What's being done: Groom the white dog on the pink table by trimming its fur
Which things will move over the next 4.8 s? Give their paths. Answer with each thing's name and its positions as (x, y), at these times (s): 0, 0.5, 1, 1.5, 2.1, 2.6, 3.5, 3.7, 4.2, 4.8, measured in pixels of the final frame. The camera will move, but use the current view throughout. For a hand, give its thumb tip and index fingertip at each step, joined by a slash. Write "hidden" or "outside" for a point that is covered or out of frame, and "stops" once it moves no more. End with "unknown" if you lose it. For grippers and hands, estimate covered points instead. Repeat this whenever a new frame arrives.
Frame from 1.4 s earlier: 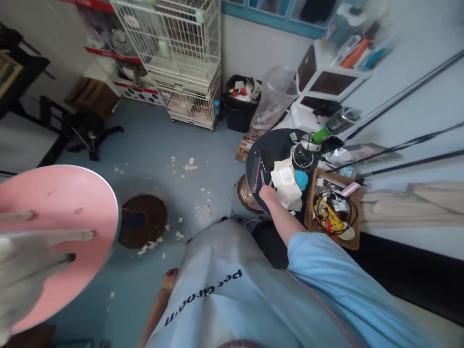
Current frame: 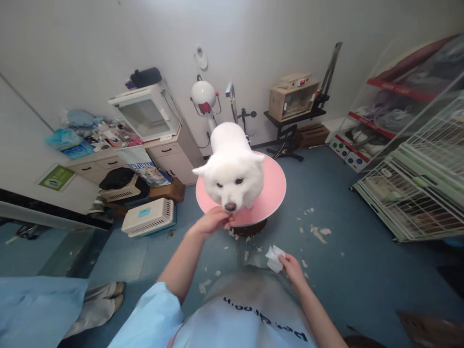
white wipe: (275, 257) (274, 235) (269, 213) (248, 188) (268, 217) (253, 188) (251, 206) (249, 204) (249, 201) (266, 234)
white dog: (232, 164) (236, 165) (240, 165) (240, 166) (242, 167) (239, 165) (228, 168) stops
right hand: (279, 256)/(278, 261) (276, 233)/(273, 237) (269, 210)/(266, 214) (247, 182)/(243, 187) (269, 206)/(263, 207) (238, 202)/(230, 191) (232, 215)/(233, 211) (226, 215)/(228, 210) (245, 206)/(245, 208) (270, 238)/(269, 238)

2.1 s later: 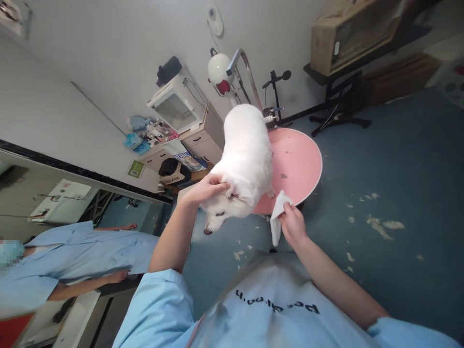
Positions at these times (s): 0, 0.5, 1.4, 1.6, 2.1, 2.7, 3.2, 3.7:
white wipe: (278, 215) (250, 188) (251, 205) (250, 203) (249, 199) (281, 229) (260, 238) (236, 237)
white dog: (243, 162) (239, 160) (232, 163) (232, 162) (231, 163) (235, 162) (229, 157) (224, 153)
left hand: (231, 187)/(231, 193) (228, 185)/(222, 196) (235, 198)/(231, 206) (236, 196)/(233, 203) (222, 185)/(224, 187) (228, 213)/(232, 218) (218, 176)/(222, 174) (226, 188)/(228, 189)
right hand: (279, 202)/(274, 203) (232, 203)/(226, 191) (231, 213)/(233, 208) (227, 212)/(230, 207) (246, 205)/(246, 207) (285, 233)/(285, 233) (272, 244)/(269, 241) (239, 238)/(237, 242)

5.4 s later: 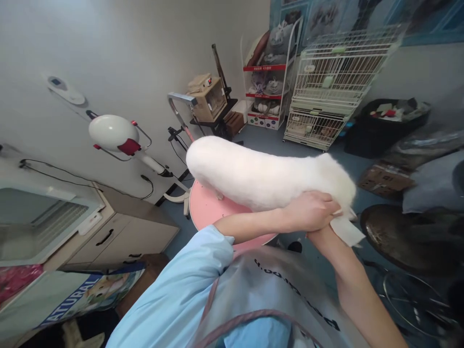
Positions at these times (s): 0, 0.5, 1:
white wipe: hidden (340, 211) (406, 216)
white dog: (268, 179) (262, 174) (280, 162)
left hand: (340, 212)/(329, 214) (342, 194)/(335, 203) (408, 240)/(411, 240)

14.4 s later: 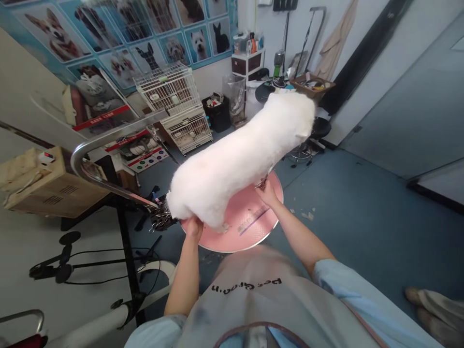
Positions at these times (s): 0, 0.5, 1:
left hand: (199, 210)/(198, 204) (191, 205)/(195, 197) (187, 202)/(192, 196)
right hand: (256, 189)/(259, 182) (241, 199)/(245, 193) (239, 203)/(241, 199)

